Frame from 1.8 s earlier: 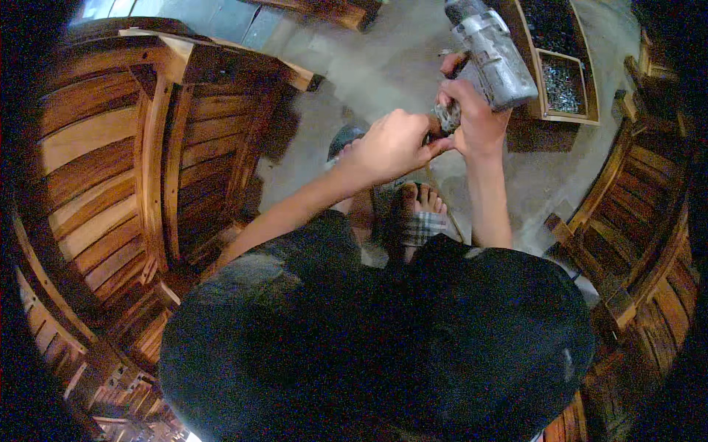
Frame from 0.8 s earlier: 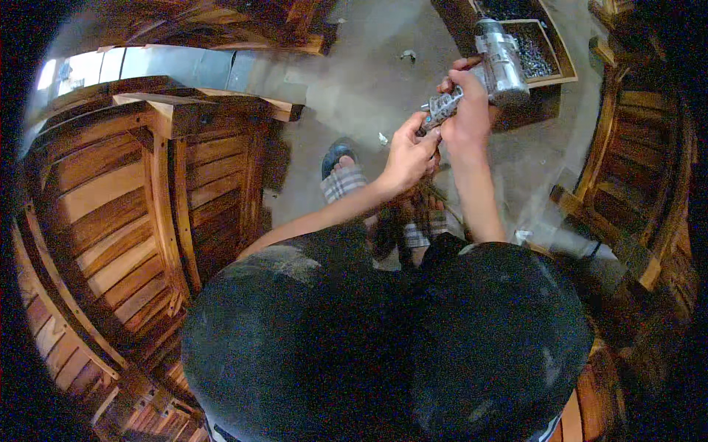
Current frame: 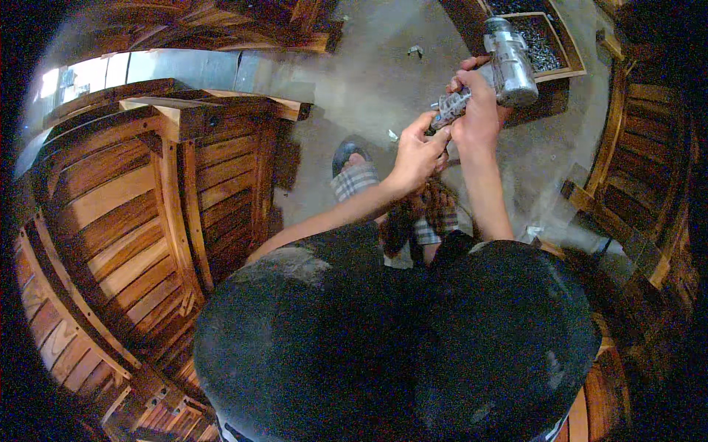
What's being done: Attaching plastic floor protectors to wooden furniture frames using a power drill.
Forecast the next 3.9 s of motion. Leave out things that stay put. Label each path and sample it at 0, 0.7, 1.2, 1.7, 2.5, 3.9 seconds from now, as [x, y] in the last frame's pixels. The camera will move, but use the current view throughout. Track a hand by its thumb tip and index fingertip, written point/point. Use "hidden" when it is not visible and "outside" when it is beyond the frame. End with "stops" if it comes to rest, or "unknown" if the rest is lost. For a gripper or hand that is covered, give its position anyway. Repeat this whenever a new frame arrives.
silver pneumatic drill with air hose: [507, 67] [501, 66] [503, 64] [500, 64] [503, 58] [428, 118]
left hand: [449, 130]/[449, 119] [448, 132]/[448, 126] [448, 130]/[448, 124] [448, 131]/[445, 124] [426, 132]/[425, 110] [331, 91]/[357, 85]
right hand: [458, 73]/[475, 63] [456, 76]/[471, 65] [456, 76]/[471, 65] [453, 76]/[469, 63] [460, 76]/[463, 62] [420, 158]/[414, 133]

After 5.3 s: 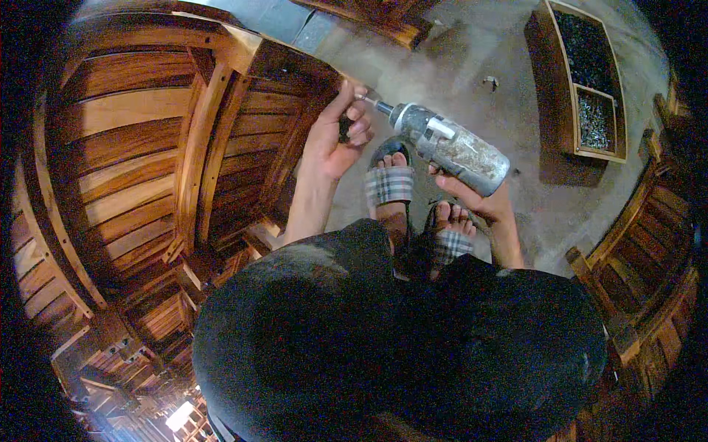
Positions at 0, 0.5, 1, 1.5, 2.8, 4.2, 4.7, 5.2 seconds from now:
silver pneumatic drill with air hose: [450, 149] [438, 146] [453, 146] [578, 229] [570, 298] [590, 342] [587, 335] [587, 326]
handful of black plastic floor protectors: [345, 128] hidden hidden hidden hidden [625, 194] [626, 215] [632, 241]
left hand: [343, 85]/[358, 95] [356, 74]/[370, 83] [380, 58]/[391, 67] [538, 168]/[529, 187] [547, 277]/[553, 274] [654, 182]/[652, 196] [653, 200]/[651, 209] [667, 222]/[662, 230]
right hand: [437, 187]/[439, 163] [432, 190]/[454, 150] [437, 192]/[448, 157] [538, 248]/[536, 222] [533, 313]/[543, 295] [552, 336]/[569, 314] [554, 332]/[564, 311] [554, 327]/[565, 308]

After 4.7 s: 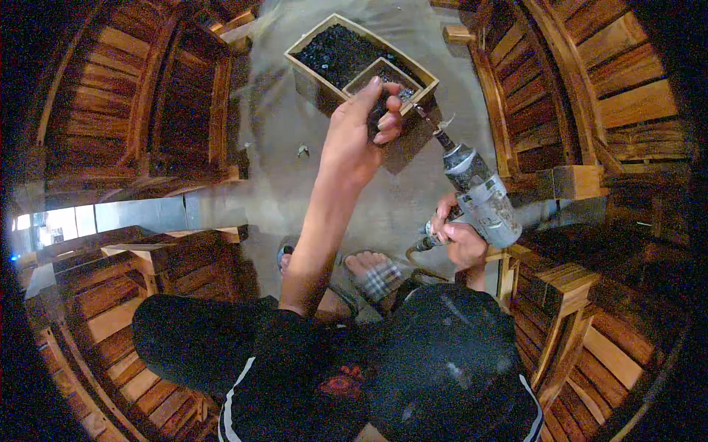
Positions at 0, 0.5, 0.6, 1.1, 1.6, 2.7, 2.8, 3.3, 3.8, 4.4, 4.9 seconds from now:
silver pneumatic drill with air hose: [482, 198] [475, 194] [471, 195] [445, 197] [444, 199] [434, 206] [437, 206] [437, 212] [442, 209] [442, 204] [437, 203]
black plastic floor protector: hidden hidden hidden [396, 90] [405, 95] [476, 184] [476, 186] stops
left hand: [374, 84]/[395, 86] [384, 76]/[401, 83] [385, 77]/[401, 83] [384, 77]/[404, 87] [393, 82]/[412, 93] [469, 188]/[464, 187] [467, 189]/[462, 188] [477, 187]/[472, 191] [475, 188]/[472, 192] [475, 190]/[470, 191] [466, 179]/[465, 180]
right hand: [446, 230]/[442, 210] [443, 227]/[440, 209] [439, 227]/[437, 207] [420, 225]/[424, 205] [418, 226]/[423, 209] [414, 230]/[434, 220] [411, 229]/[431, 219] [425, 226]/[435, 215] stops

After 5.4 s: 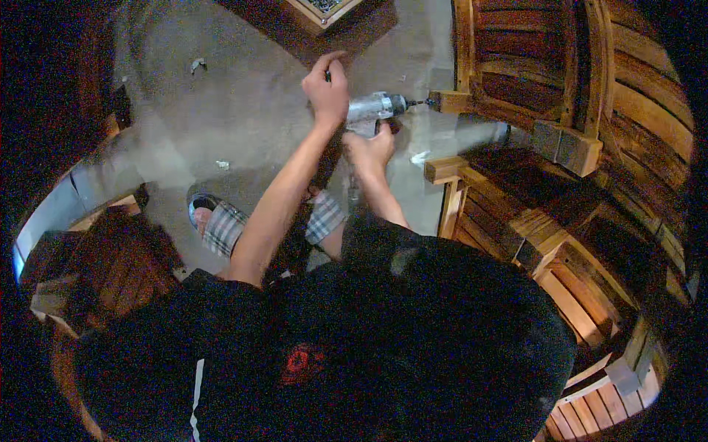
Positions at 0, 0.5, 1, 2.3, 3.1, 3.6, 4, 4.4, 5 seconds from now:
silver pneumatic drill with air hose: [371, 108] [375, 109] [375, 107] [377, 134] [349, 114] [307, 23] [162, 76] [186, 176] [195, 163]
handful of black plastic floor protectors: [329, 76] [331, 78] [332, 76] [315, 81] [236, 97] [195, 115] [155, 180] [137, 216] [139, 222]
left hand: [337, 64]/[341, 57] [334, 66]/[339, 59] [336, 64]/[342, 57] [317, 61]/[337, 54] [222, 81]/[249, 62] [178, 101]/[188, 67] [136, 175]/[128, 136] [110, 218]/[113, 179] [112, 222]/[111, 188]
right hand: [347, 136]/[367, 119] [352, 134]/[369, 122] [353, 131]/[368, 122] [359, 163]/[373, 140] [334, 135]/[341, 123] [292, 85]/[302, 44] [186, 185]/[164, 156] [211, 213]/[191, 200] [221, 200]/[203, 191]

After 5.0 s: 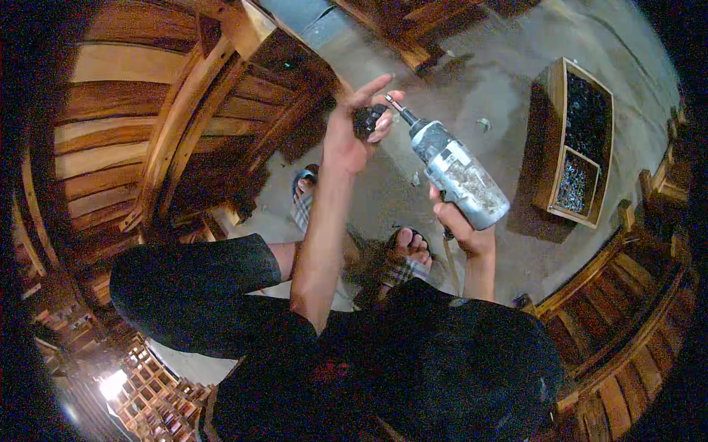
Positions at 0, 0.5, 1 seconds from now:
left hand: [364, 91]/[385, 78] [365, 98]/[384, 92] [361, 87]/[376, 101]

